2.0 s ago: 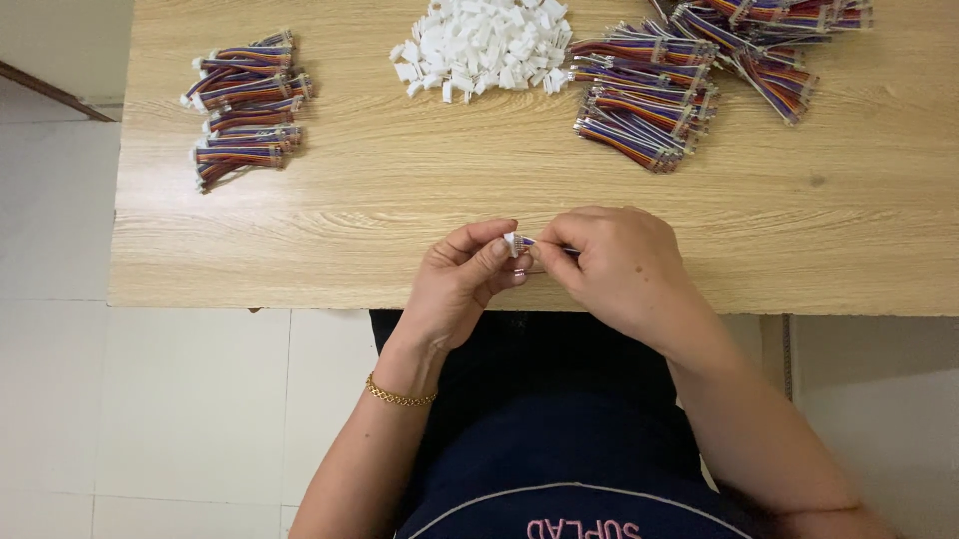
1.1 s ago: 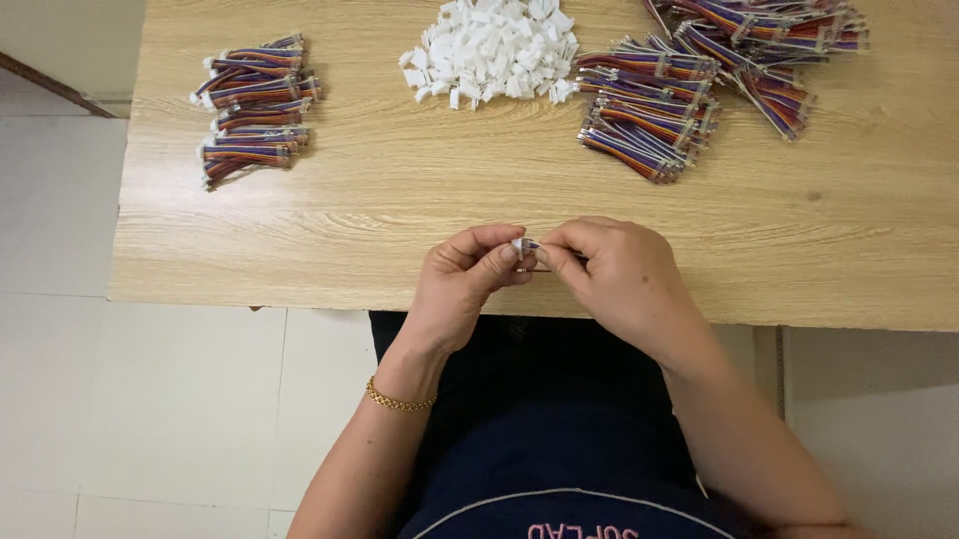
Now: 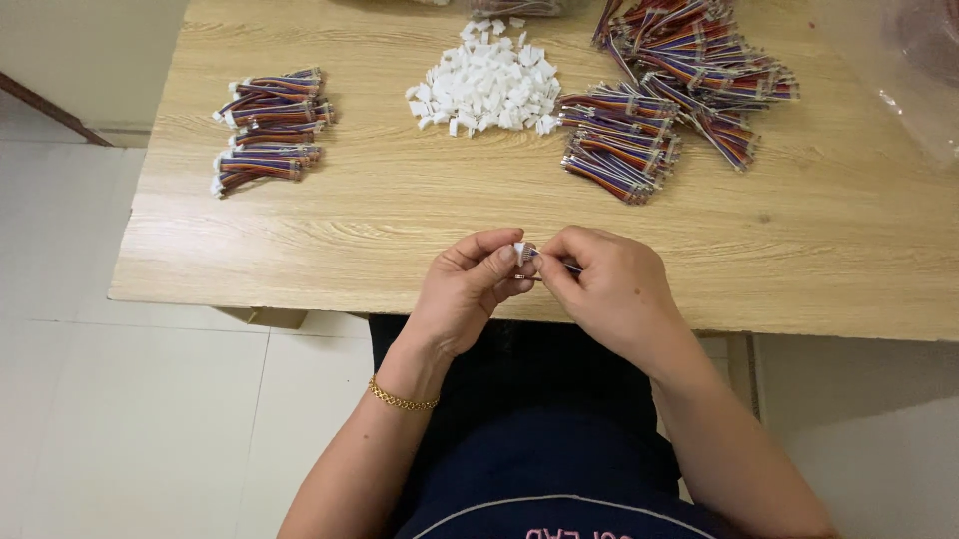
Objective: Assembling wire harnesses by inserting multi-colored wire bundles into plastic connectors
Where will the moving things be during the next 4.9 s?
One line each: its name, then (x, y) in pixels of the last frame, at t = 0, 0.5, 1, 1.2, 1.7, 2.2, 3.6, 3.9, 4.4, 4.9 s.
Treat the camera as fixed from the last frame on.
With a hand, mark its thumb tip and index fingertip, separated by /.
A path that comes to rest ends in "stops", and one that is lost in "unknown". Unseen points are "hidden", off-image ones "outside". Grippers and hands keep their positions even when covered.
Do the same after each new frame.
white plastic connector: (520, 252) (529, 229) (521, 225) (516, 224) (512, 226) (518, 226) (511, 228) (513, 224) (518, 227) (522, 226)
multi-colored wire bundle: (557, 262) (552, 241) (552, 234) (547, 234) (544, 232) (549, 236) (536, 240) (534, 236) (539, 235) (542, 238)
left hand: (511, 252)/(518, 235) (522, 229)/(526, 215) (512, 223)/(517, 208) (507, 223)/(510, 209) (503, 222)/(509, 211) (512, 227)/(514, 213) (505, 230)/(512, 219) (509, 227)/(515, 219) (514, 228)/(520, 219) (518, 229)/(521, 218)
right hand: (542, 258)/(544, 264) (548, 231)/(549, 242) (535, 228)/(539, 234) (530, 226)/(535, 231) (532, 225)/(539, 231) (542, 227)/(547, 233) (535, 230)/(543, 240) (535, 227)/(545, 236) (540, 225)/(545, 233) (546, 226)/(549, 235)

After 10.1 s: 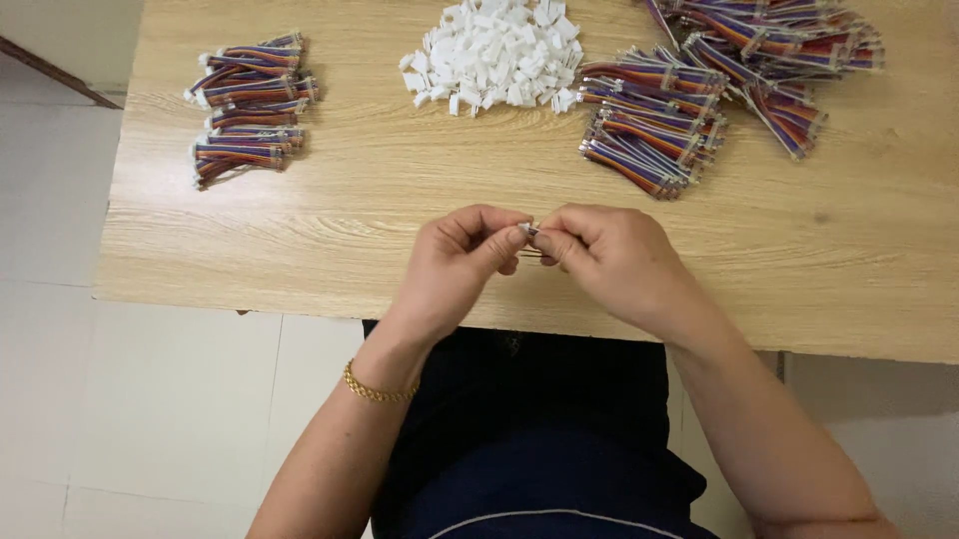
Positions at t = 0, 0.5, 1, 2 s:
white plastic connector: (526, 228) (516, 200) (508, 203) (509, 209)
multi-colored wire bundle: (545, 244) (556, 221) (553, 224) (548, 226)
right hand: (546, 236)/(544, 251) (557, 230)/(561, 247) (557, 235)/(560, 247) (552, 231)/(549, 208)

